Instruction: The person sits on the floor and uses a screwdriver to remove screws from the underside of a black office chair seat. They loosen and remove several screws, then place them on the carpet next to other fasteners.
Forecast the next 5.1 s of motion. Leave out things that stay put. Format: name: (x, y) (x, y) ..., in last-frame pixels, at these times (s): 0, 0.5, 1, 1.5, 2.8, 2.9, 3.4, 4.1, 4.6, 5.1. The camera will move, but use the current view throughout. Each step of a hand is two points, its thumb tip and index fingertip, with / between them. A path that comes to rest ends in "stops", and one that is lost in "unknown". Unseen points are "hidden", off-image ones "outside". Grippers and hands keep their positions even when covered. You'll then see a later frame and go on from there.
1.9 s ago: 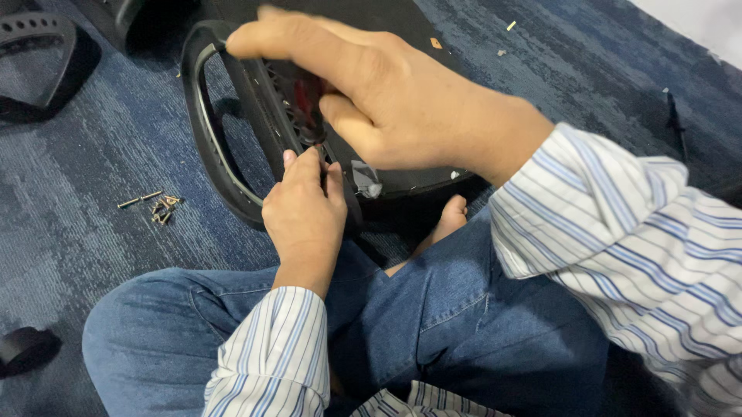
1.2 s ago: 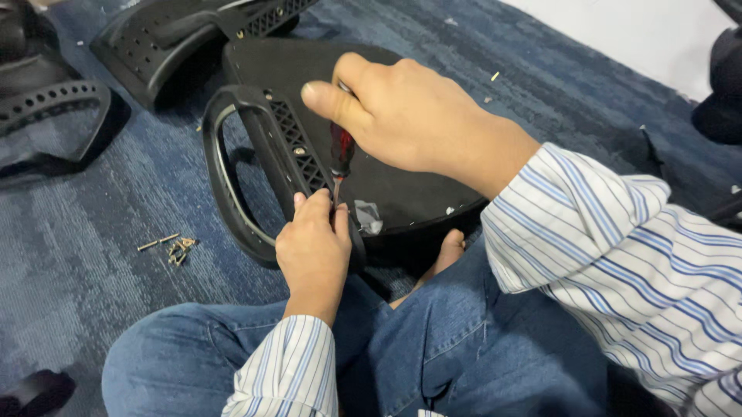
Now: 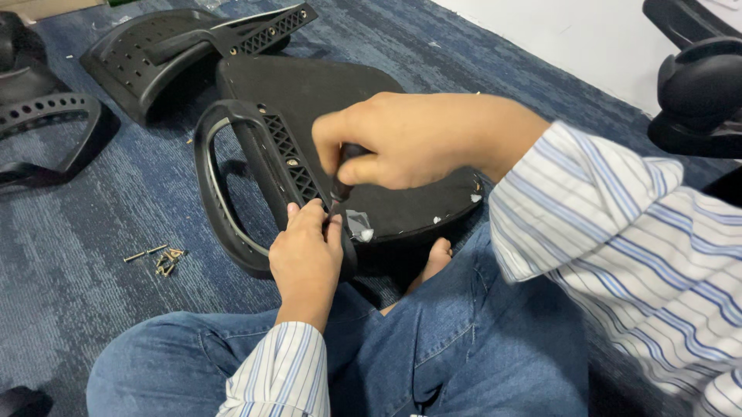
red and black screwdriver: (343, 180) (342, 183) (342, 176) (347, 184) (349, 171) (348, 172) (352, 174) (361, 178) (356, 168) (337, 173)
right hand: (339, 183)/(328, 171) (354, 196)/(344, 189) (341, 170)/(341, 152) (349, 180)/(349, 176) (352, 140)/(358, 119) (345, 141)/(356, 135) (351, 157)/(359, 138) (341, 155)/(348, 140) (331, 134)/(341, 113) (326, 146)/(336, 116)

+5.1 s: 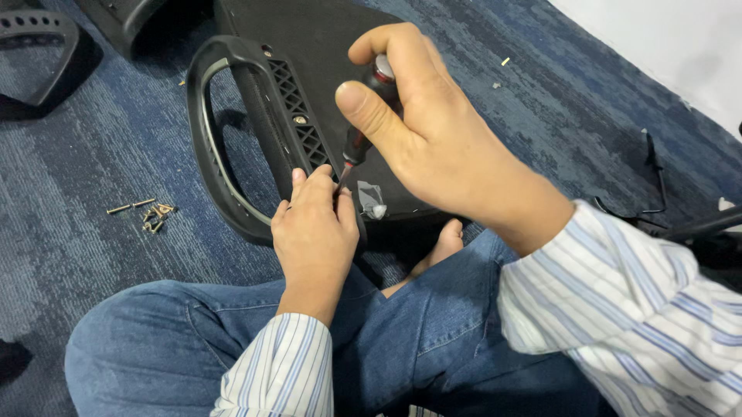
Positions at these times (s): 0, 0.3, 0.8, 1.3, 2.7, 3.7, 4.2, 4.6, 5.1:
red and black screwdriver: (361, 133) (357, 133) (358, 131) (356, 132) (364, 150) (369, 141) (374, 137) (381, 139) (381, 140)
right hand: (352, 99)/(366, 63) (355, 110)/(360, 49) (360, 90)/(348, 71) (365, 90)/(355, 70) (385, 135)/(373, 133) (364, 117)/(375, 69) (373, 96)/(370, 70) (387, 94)/(390, 69) (391, 105)/(390, 86)

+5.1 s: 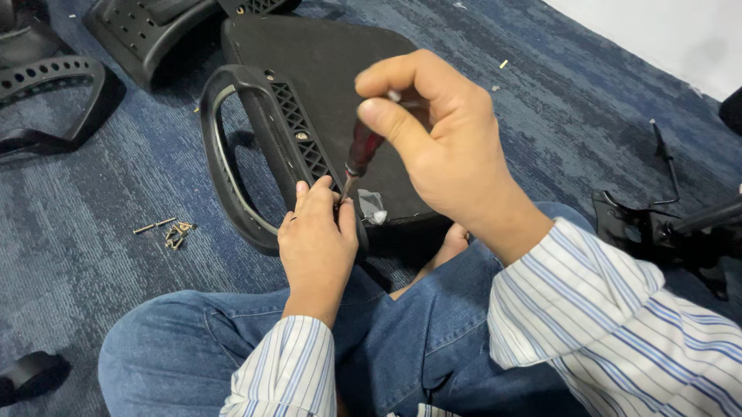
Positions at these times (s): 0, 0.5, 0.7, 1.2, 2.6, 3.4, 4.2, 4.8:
red and black screwdriver: (365, 146) (362, 138) (356, 135) (358, 147) (351, 158) (362, 149) (361, 155) (361, 138)
left hand: (349, 203)/(330, 185) (351, 206)/(336, 201) (349, 204)/(336, 201) (350, 202)/(336, 201) (350, 204)/(338, 200) (351, 205)/(337, 204) (350, 203)/(336, 202) (363, 210)/(333, 187)
right hand: (371, 113)/(369, 96) (389, 98)/(367, 75) (356, 141)/(363, 91) (370, 115)/(364, 92) (337, 137)/(336, 98) (357, 120)/(363, 84) (362, 131)/(362, 97) (387, 124)/(373, 81)

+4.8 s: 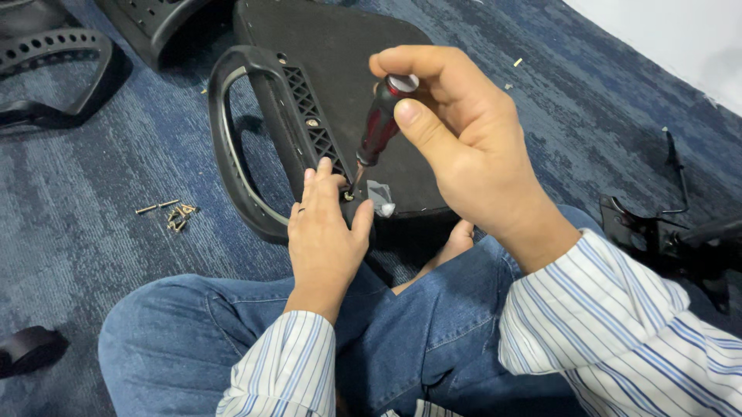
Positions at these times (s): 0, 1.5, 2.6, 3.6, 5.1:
red and black screwdriver: (378, 131) (415, 133) (386, 134) (380, 131) (372, 128)
right hand: (405, 118)/(394, 72) (446, 96)/(451, 68) (388, 113)/(395, 48) (393, 101)/(388, 56) (387, 103)/(387, 65)

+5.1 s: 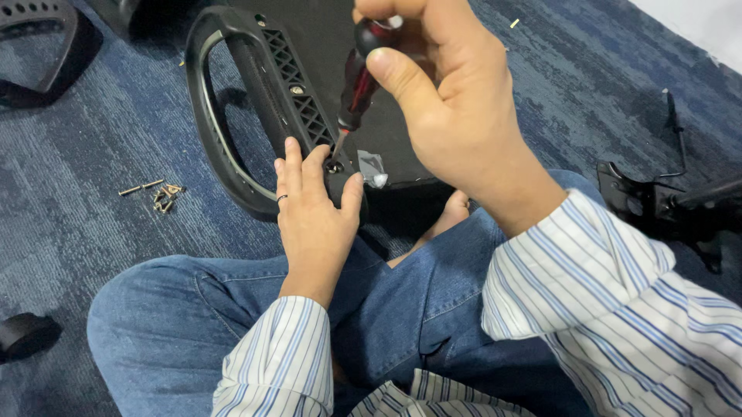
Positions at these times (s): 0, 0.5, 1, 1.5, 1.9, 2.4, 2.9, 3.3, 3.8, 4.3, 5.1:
red and black screwdriver: (357, 90) (359, 91) (366, 98) (375, 109) (373, 113) (370, 110) (369, 110) (372, 106) (366, 109) (360, 107) (365, 99)
right hand: (373, 61)/(371, 13) (372, 79)/(369, 12) (372, 93)/(361, 37) (384, 92)/(391, 42) (380, 108)/(386, 56) (389, 103)/(379, 65) (386, 92)/(387, 35) (392, 94)/(389, 38) (380, 83)/(370, 38) (385, 102)/(364, 52) (385, 92)/(381, 22)

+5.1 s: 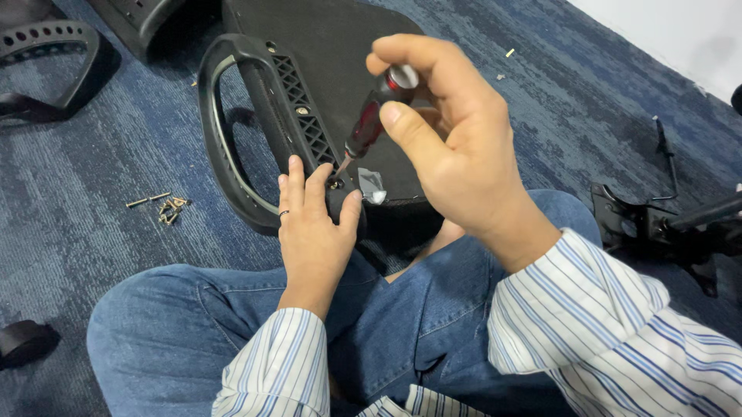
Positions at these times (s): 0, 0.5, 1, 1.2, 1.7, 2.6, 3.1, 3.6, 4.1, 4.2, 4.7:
red and black screwdriver: (368, 125) (368, 120) (360, 122) (369, 134) (393, 123) (370, 137) (323, 159) (407, 137) (442, 132) (441, 124) (402, 106)
black chair seat with armrest: (347, 93) (347, 93) (347, 93) (347, 93) (347, 93) (347, 93) (347, 93) (344, 101) (355, 110) (355, 118) (349, 118)
small metal screw: (336, 184) (336, 184) (336, 184) (336, 184) (335, 172) (277, 186) (245, 201) (204, 221) stops
left hand: (358, 197)/(326, 165) (357, 197)/(326, 165) (357, 197)/(325, 165) (358, 197)/(325, 165) (358, 193)/(325, 160) (265, 187)/(261, 179) (177, 219)/(183, 216) (311, 147)/(294, 164) (378, 192)/(316, 200) (391, 204)/(326, 215) (349, 158)/(267, 153)
right hand: (386, 120)/(384, 57) (384, 106)/(380, 39) (379, 124)/(363, 61) (373, 110)/(359, 62) (397, 92)/(408, 58) (402, 98)/(415, 75) (342, 121)/(357, 101) (445, 108)/(455, 98) (491, 105)/(500, 103) (479, 101)/(499, 92) (423, 79)/(443, 61)

